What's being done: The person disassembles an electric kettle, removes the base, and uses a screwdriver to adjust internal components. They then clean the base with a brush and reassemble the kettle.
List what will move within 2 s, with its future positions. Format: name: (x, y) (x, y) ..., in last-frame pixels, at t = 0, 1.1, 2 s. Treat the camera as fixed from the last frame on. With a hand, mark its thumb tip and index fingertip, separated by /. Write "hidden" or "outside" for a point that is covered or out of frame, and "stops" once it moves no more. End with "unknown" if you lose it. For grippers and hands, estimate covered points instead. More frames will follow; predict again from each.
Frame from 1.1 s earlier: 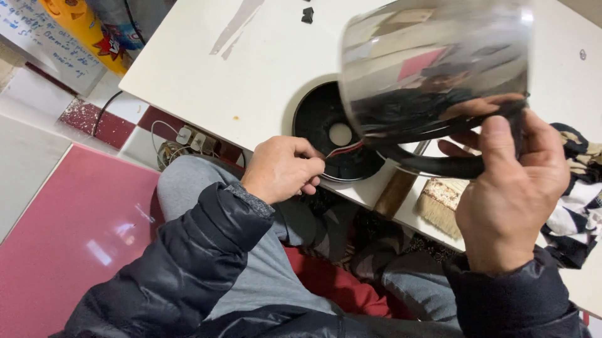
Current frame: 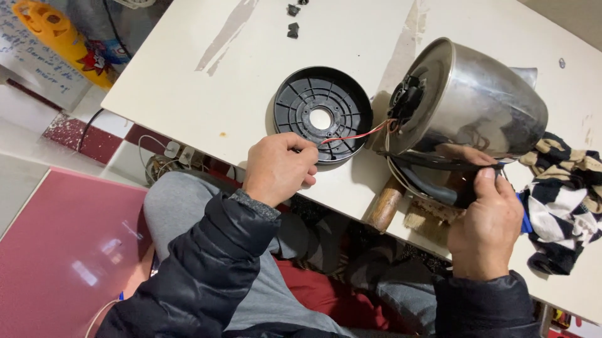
round black plastic kettle base: (323, 115) (328, 117) (335, 123)
left hand: (310, 155)/(320, 158) (324, 159)/(323, 149) (299, 136)/(290, 113)
right hand: (489, 168)/(472, 166) (375, 155)/(359, 144) (341, 144)/(340, 146)

